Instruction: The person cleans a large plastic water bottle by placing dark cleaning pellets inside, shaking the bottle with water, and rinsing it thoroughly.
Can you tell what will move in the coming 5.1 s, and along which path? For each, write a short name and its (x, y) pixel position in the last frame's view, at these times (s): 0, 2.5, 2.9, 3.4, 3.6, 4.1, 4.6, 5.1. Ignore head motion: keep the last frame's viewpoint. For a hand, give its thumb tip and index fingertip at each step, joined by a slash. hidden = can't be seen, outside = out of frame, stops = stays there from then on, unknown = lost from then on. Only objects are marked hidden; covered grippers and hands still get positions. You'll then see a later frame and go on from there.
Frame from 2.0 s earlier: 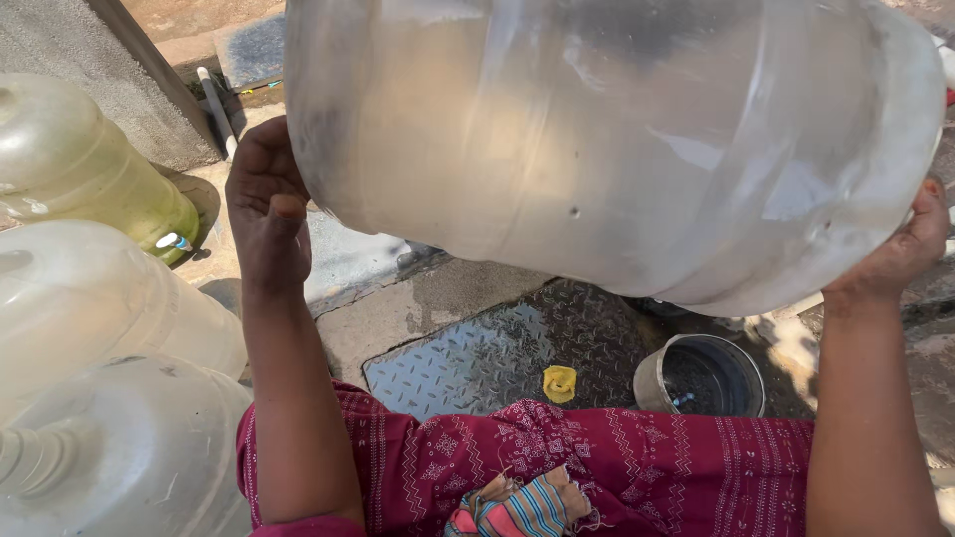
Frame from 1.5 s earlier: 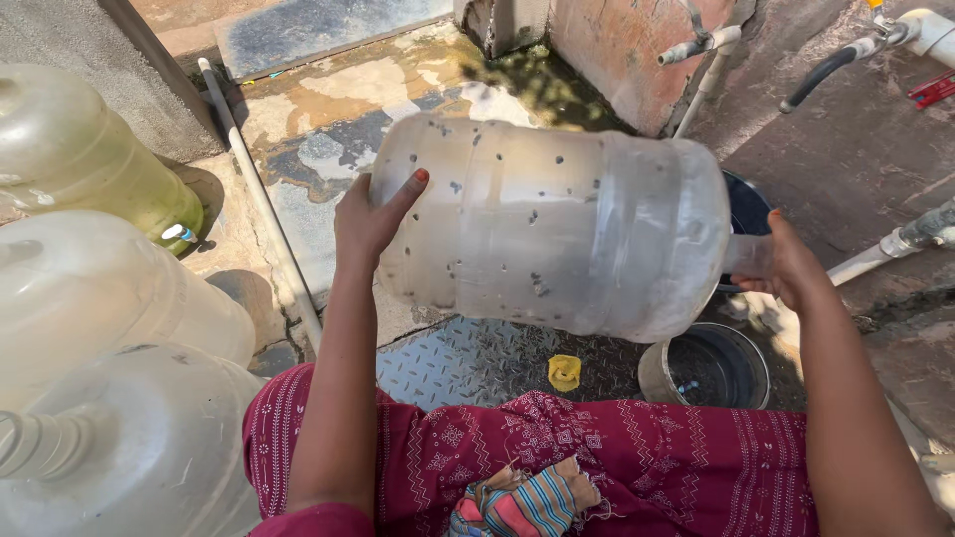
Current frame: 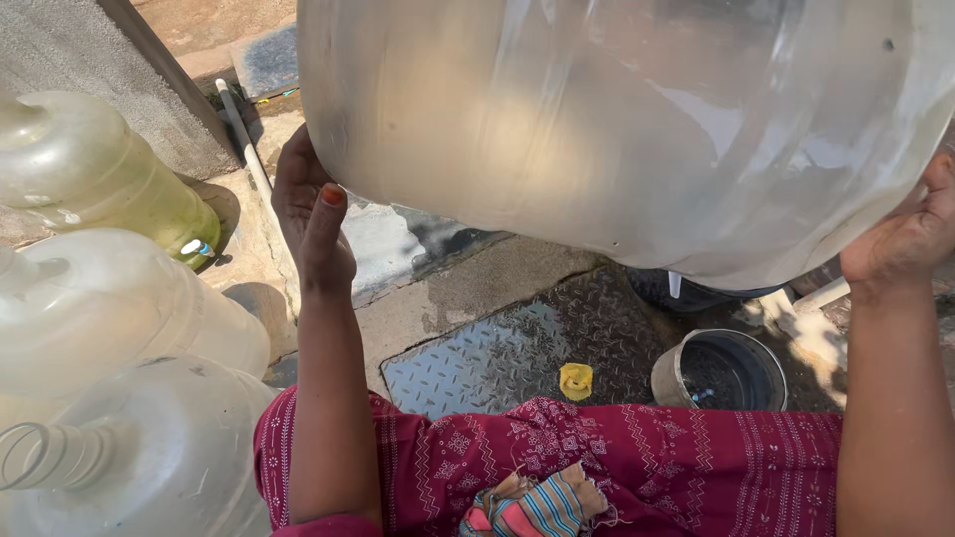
large clear plastic water bottle: (619, 104) (931, 158) outside outside outside outside (922, 209) outside
left hand: (357, 195)/(329, 124) (799, 231)/outside (844, 394)/(787, 280) (847, 334)/(767, 269) (840, 326)/(764, 266) (858, 317)/(789, 262) (827, 310)/(772, 274) (844, 324)/(806, 287)
right hand: (911, 169)/(882, 139) (718, 241)/(702, 216) (835, 320)/(823, 293) (783, 348)/(781, 332) (783, 339)/(783, 327) (873, 288)/(855, 258) (833, 292)/(815, 269) (837, 320)/(819, 297)

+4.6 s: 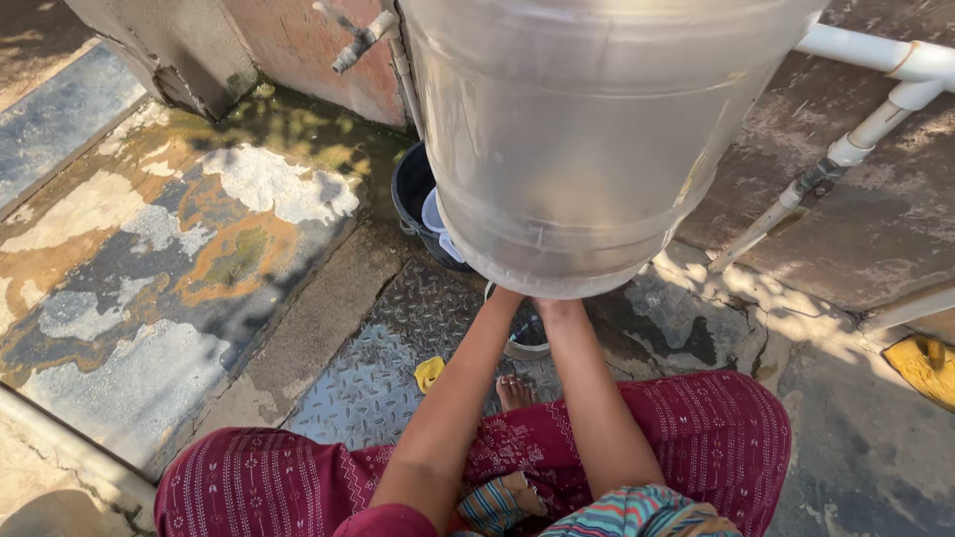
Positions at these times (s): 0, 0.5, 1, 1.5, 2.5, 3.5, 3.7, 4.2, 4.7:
large clear plastic water bottle: (589, 112) (642, 136) (667, 95) (603, 23) (263, 151) (370, 262) stops
white plastic mug: (436, 216) (436, 216) (436, 216) (436, 216) (436, 216) (436, 216) (426, 184) (439, 188) (440, 186)
dark cleaning pellets: hidden hidden (579, 215) (582, 224) (587, 239) hidden hidden hidden hidden
left hand: (560, 226)/(520, 212) (573, 231)/(544, 212) (602, 257)/(581, 221) (581, 181)/(556, 160) (530, 163)/(530, 153) (310, 214)/(397, 219) (340, 222)/(407, 234) (501, 389)/(516, 349) (397, 334)/(400, 328)
right hand: (560, 208)/(544, 195) (576, 226)/(559, 213) (587, 242)/(571, 225) (571, 171)/(553, 153) (616, 214)/(582, 213) (490, 228)/(470, 213) (475, 218)/(475, 215) (478, 185)/(487, 192) (478, 197)/(483, 188)

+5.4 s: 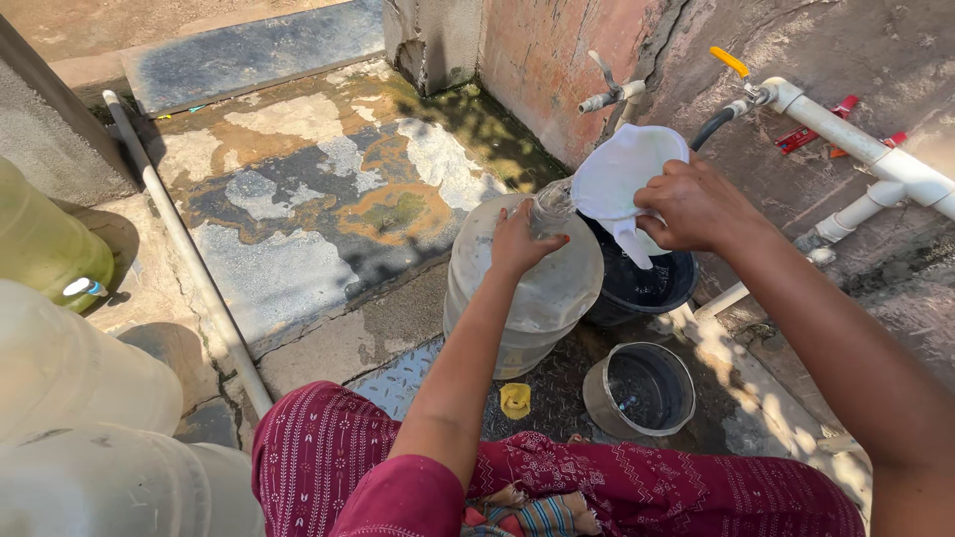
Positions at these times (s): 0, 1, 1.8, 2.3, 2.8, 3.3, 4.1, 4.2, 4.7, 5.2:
large clear plastic water bottle: (524, 283) (528, 286) (521, 280) (504, 252) (551, 230) (550, 207) (497, 239) (523, 182) (502, 304) (532, 177)
white plastic mug: (630, 179) (640, 167) (632, 266) (662, 284) stops
left hand: (567, 242)/(534, 204) (568, 255)/(521, 213) (457, 260)/(451, 247) (407, 317)/(411, 325) (406, 303)/(422, 294) (392, 278)/(403, 261) (408, 191)/(369, 177) (360, 169)/(346, 131) (429, 227)/(384, 248) (384, 193)/(344, 157)
right hand: (644, 227)/(654, 215) (640, 210)/(637, 207) (617, 283)/(619, 279) (494, 200)/(523, 176) (623, 132)/(664, 99) (728, 149)/(741, 116) (672, 291)/(645, 308) (718, 272)/(690, 262) (662, 324)/(641, 340) (729, 261)/(707, 246)

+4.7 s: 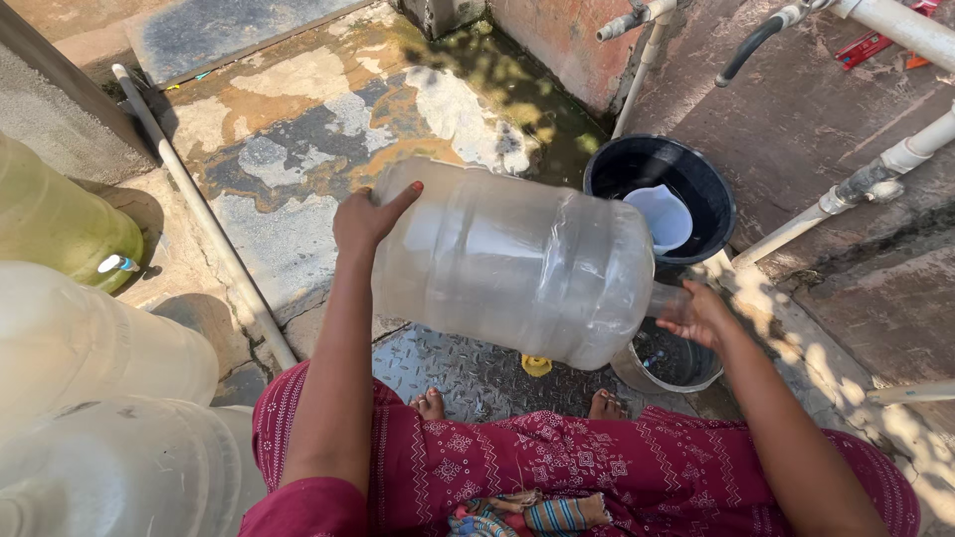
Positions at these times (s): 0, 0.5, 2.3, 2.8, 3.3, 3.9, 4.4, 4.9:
large clear plastic water bottle: (512, 264) (528, 124) (641, 83) (674, 86) (715, 116) (700, 67) (724, 64) (781, 83)
left hand: (422, 188)/(379, 212) (343, 155)/(304, 116) unknown
right hand: (684, 278)/(662, 296) (758, 207)/(733, 191) (547, 223)/(523, 210) (557, 198)/(534, 184) (566, 237)/(544, 223) (578, 217)/(556, 206) (598, 222)/(580, 212) (615, 230)/(596, 218)

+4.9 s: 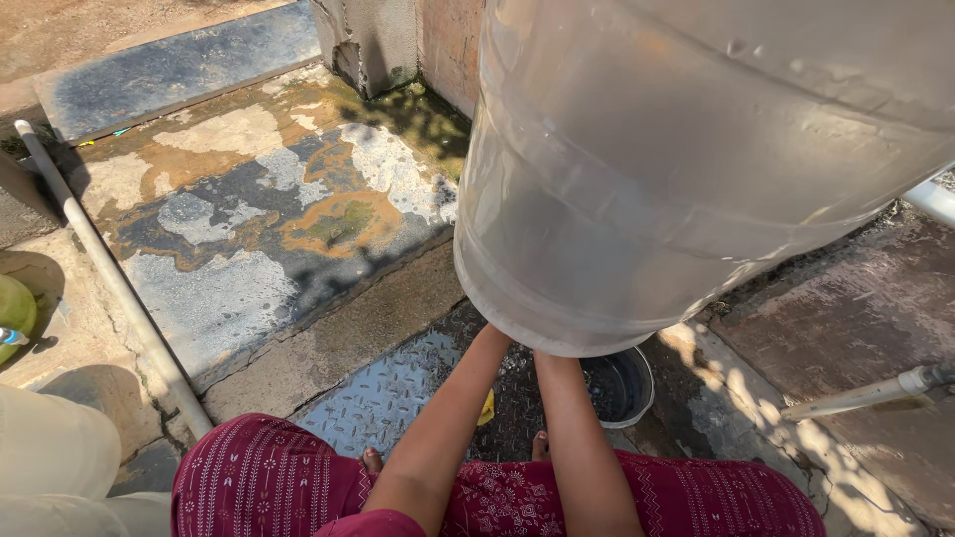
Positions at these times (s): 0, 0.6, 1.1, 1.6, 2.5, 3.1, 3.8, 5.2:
large clear plastic water bottle: (679, 142) (672, 176) (686, 201) (705, 208) (716, 168) (638, 154) (564, 130) (497, 260)
left hand: (561, 297)/(551, 269) (572, 303)/(563, 277) (592, 309)/(584, 282) (645, 317)/(637, 291) (612, 293)/(600, 269) (601, 265)/(592, 242) (566, 290)/(540, 270) (492, 182)/(509, 210)
right hand: (552, 269)/(535, 258) (565, 275)/(550, 264) (582, 276)/(567, 265) (619, 335)/(625, 329) (613, 278)/(593, 262) (612, 310)/(586, 314) (581, 264)/(557, 258) (569, 288)/(580, 277)

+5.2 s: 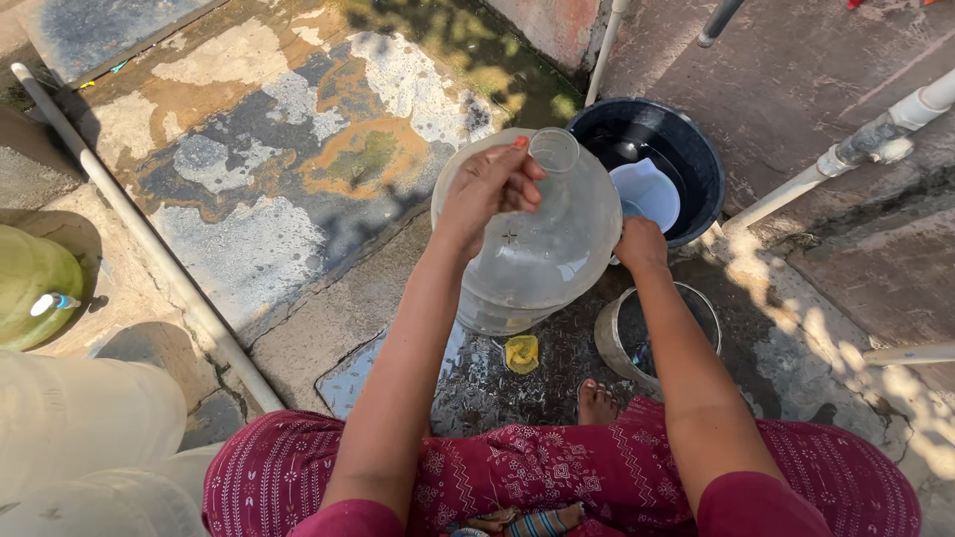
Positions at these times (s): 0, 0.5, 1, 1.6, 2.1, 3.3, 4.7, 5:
large clear plastic water bottle: (522, 236) (506, 209) (500, 216) (508, 255) (509, 252) (513, 244) (527, 192) (522, 177)
white plastic mug: (643, 198) (626, 194) (618, 147) (612, 77) (611, 81) (652, 196) hidden hidden
left hand: (510, 138)/(534, 167) (549, 205)/(502, 156) (542, 201)/(499, 152) (553, 218)/(509, 167) (554, 217)/(505, 164) (458, 247)/(425, 220) (408, 268)/(423, 248) (315, 265)/(320, 223)
right hand: (608, 237)/(621, 221) (596, 202)/(599, 197) (605, 168)/(622, 162) (619, 162)/(630, 153) (625, 155)/(634, 157) (618, 217)/(628, 213) outside outside

